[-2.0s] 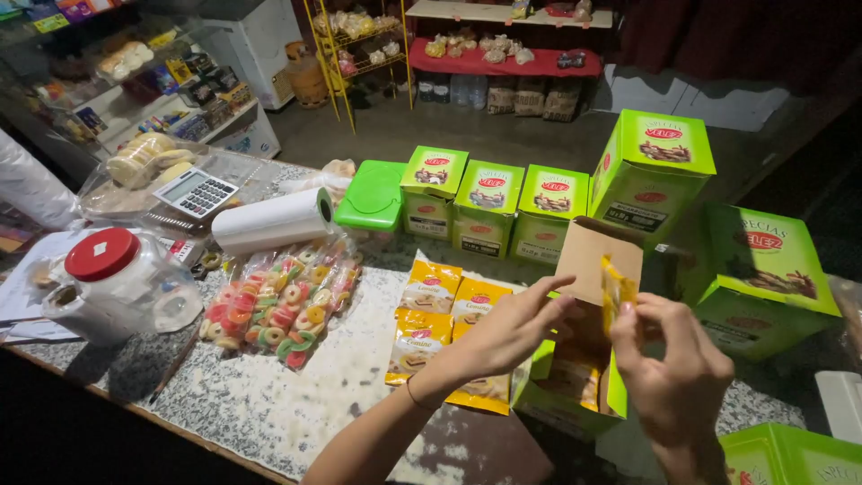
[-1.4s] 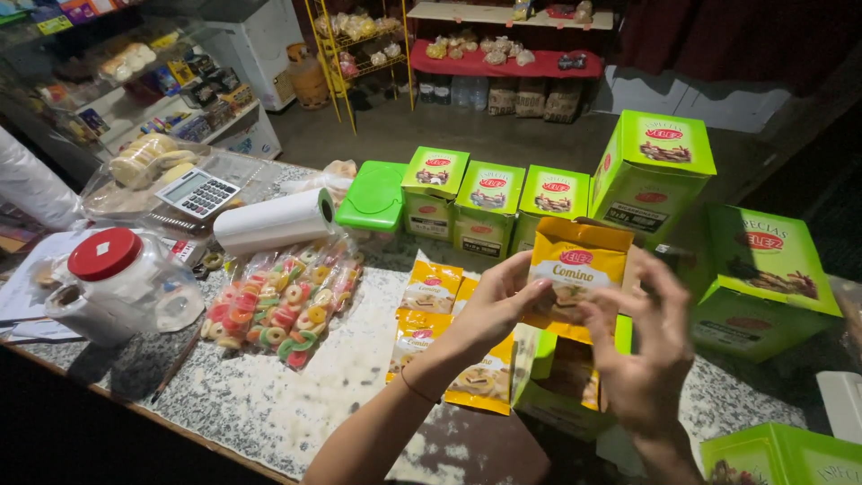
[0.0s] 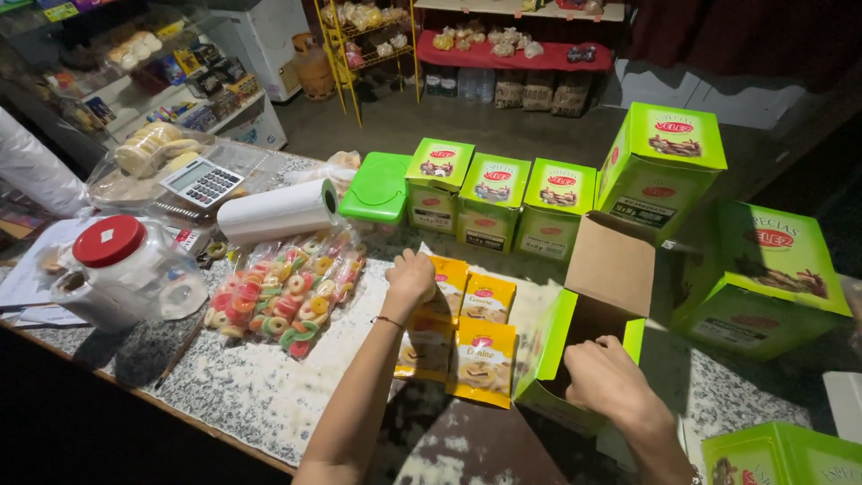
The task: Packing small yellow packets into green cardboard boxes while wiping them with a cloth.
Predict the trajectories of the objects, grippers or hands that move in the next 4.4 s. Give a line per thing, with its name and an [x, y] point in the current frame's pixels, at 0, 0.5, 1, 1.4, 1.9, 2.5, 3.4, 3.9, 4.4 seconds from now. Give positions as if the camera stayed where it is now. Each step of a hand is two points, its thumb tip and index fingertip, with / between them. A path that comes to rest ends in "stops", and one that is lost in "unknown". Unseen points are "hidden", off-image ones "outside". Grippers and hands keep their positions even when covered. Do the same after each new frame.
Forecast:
yellow Comino spice packet: hidden hidden hidden hidden [616, 295] [573, 260] [550, 256] [500, 289] [507, 303]
left hand: [423, 278]/[422, 266] [574, 333]/[590, 304] [563, 323]/[569, 308] [565, 310]/[562, 310] [578, 301]/[581, 285] [564, 280]/[582, 268] [511, 263]/[531, 249] [484, 290]/[500, 285] [474, 299]/[488, 288]
right hand: [588, 383]/[586, 392] [589, 387]/[572, 364] [585, 372]/[568, 366] [570, 333]/[583, 343] [647, 295]/[651, 300] [580, 311]/[587, 288] [612, 305]/[618, 275] [573, 379]/[575, 386] [588, 399]/[583, 401]

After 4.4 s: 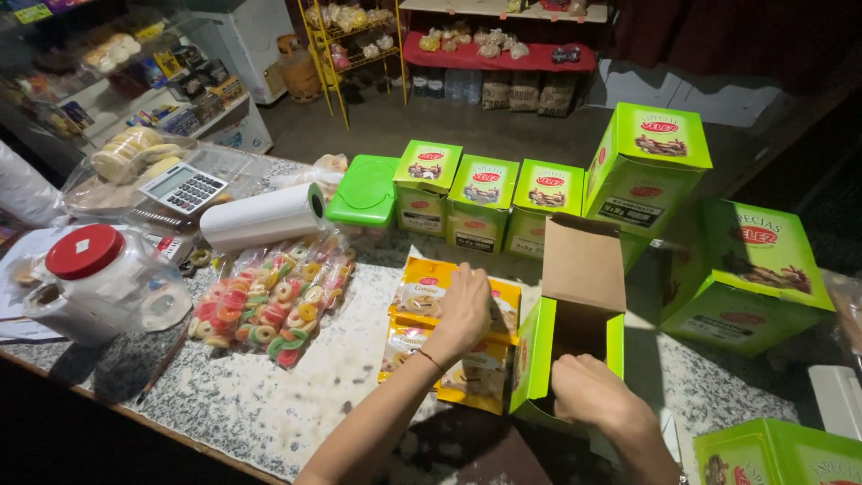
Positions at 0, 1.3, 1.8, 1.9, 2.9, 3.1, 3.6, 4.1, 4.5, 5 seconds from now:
yellow Comino spice packet: hidden hidden hidden hidden [575, 267] [567, 266] [578, 273] [562, 255] [486, 283] [432, 337]
left hand: [465, 303]/[479, 292] [539, 354]/[568, 329] [574, 341]/[570, 325] [568, 337]/[573, 322] [562, 281]/[565, 288] [562, 288]/[570, 265] [550, 281]/[538, 236] [522, 280]/[541, 249] [456, 294]/[472, 271] [415, 341]/[416, 321]
right hand: [581, 401]/[576, 404] [560, 364]/[555, 363] [555, 358]/[551, 363] [556, 356]/[551, 364] [554, 330]/[565, 262] [582, 309]/[598, 255] [578, 320]/[585, 270] [594, 314]/[600, 267] [590, 356]/[589, 318] [579, 349]/[582, 311]

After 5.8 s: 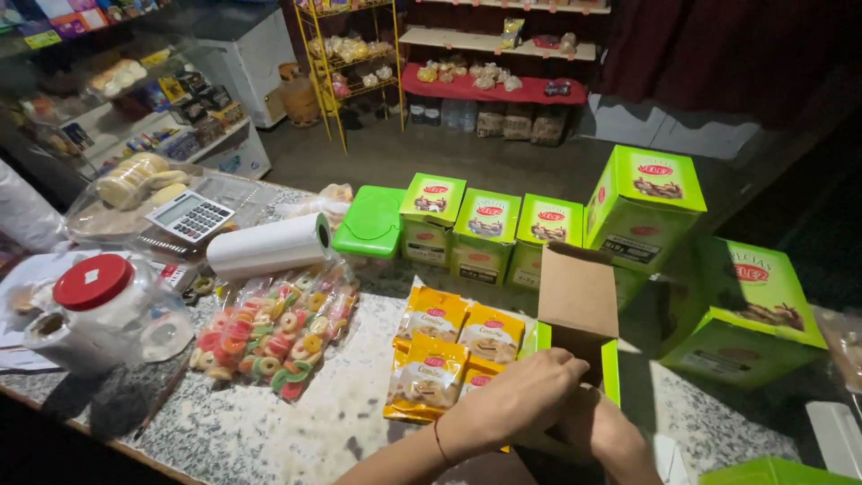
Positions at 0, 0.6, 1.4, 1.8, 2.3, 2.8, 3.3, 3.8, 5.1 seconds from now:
yellow Comino spice packet: hidden hidden hidden hidden [595, 313] [580, 302] [585, 304] [523, 302] [484, 391]
left hand: [557, 394]/[568, 392] [555, 388]/[580, 373] [551, 386]/[577, 366] [587, 371]/[587, 337] [563, 309]/[607, 325] [555, 308]/[572, 295] [564, 323]/[565, 289] [505, 314]/[523, 287] [490, 386]/[488, 371]
right hand: [574, 419]/[566, 421] [580, 404]/[578, 417] [547, 432]/[547, 437] [574, 377]/[567, 380] [617, 345]/[618, 318] [608, 337]/[617, 317] [589, 344]/[604, 301] [582, 353]/[576, 330] [563, 442]/[563, 440]

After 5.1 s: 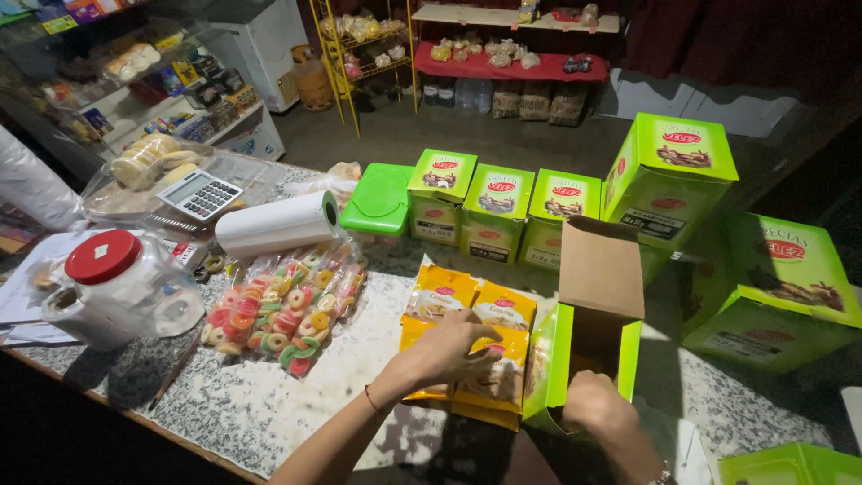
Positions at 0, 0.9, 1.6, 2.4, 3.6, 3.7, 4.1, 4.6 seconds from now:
yellow Comino spice packet: hidden hidden hidden [591, 299] [494, 268] [481, 281] [454, 303] [441, 300]
left hand: [499, 361]/[498, 345] [578, 369]/[598, 332] [590, 353]/[596, 321] [564, 327]/[577, 307] [490, 279]/[498, 258] [476, 278]/[487, 271] [436, 292]/[446, 292] [472, 302]/[493, 296]
right hand: [575, 420]/[575, 418] [571, 385]/[570, 382] [561, 359]/[546, 346] [585, 335]/[613, 261] [603, 323]/[604, 303] [602, 332]/[600, 321] [608, 346]/[611, 317] [602, 338]/[594, 322]

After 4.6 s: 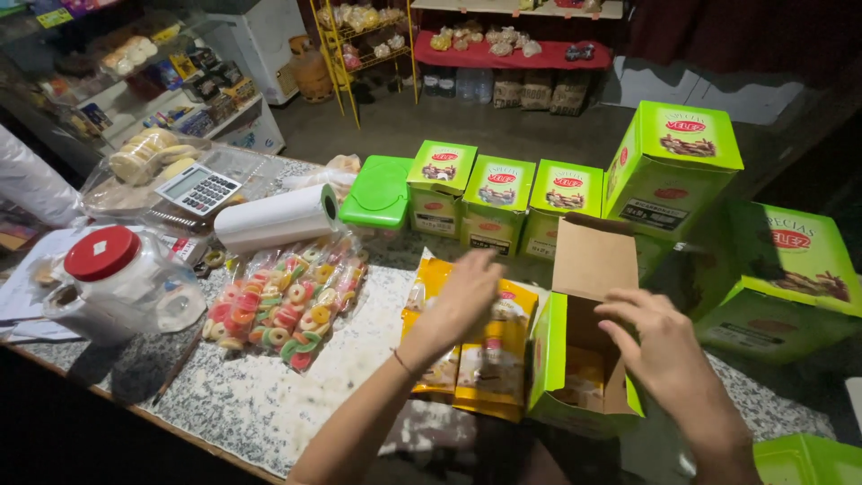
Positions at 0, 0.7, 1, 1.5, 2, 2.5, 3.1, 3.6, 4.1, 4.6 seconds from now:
yellow Comino spice packet: hidden hidden hidden hidden hidden [585, 352] [613, 310] [553, 255] [480, 315] [466, 324]
left hand: [473, 293]/[493, 287] [549, 380]/[562, 367] [552, 385]/[571, 363] [551, 383]/[567, 361] [551, 383]/[568, 364] [553, 381]/[575, 359] [561, 318]/[558, 300] [514, 274]/[535, 257] [460, 326]/[462, 310] [557, 307]/[540, 277]
right hand: [604, 329]/[596, 313] [572, 361]/[576, 364] [568, 357]/[566, 354] [578, 362]/[569, 365] [584, 361]/[584, 361] [595, 359]/[581, 323] [655, 335]/[647, 306] [686, 291]/[699, 267] [833, 311]/outside [783, 332]/[785, 312]

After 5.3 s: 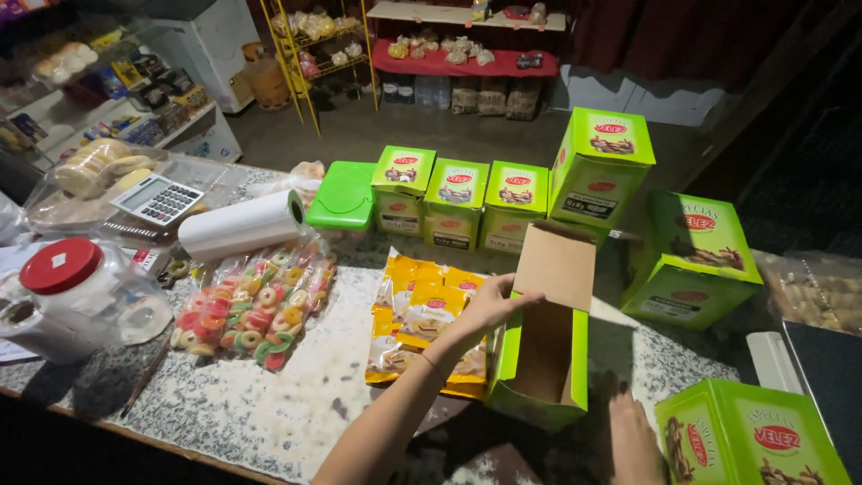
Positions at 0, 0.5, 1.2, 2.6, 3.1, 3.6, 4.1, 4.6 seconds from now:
open green cardboard box: [540, 353] [536, 363] [539, 362] [542, 365] [541, 366] [548, 367] stops
white wiping cloth: [617, 420] [559, 279] [535, 237] [605, 311] hidden hidden hidden [569, 408]
left hand: [544, 295]/[539, 290] [538, 307]/[540, 285] [535, 301]/[536, 267] [536, 299]/[535, 273] [533, 298]/[536, 276] [536, 299]/[539, 279] stops
right hand: [613, 445]/[614, 402] [553, 328]/[531, 272] [542, 274]/[514, 236] [641, 356]/[612, 308] [532, 391]/[542, 392] [566, 414]/[564, 406] [550, 421]/[546, 425] [587, 411]/[569, 424]

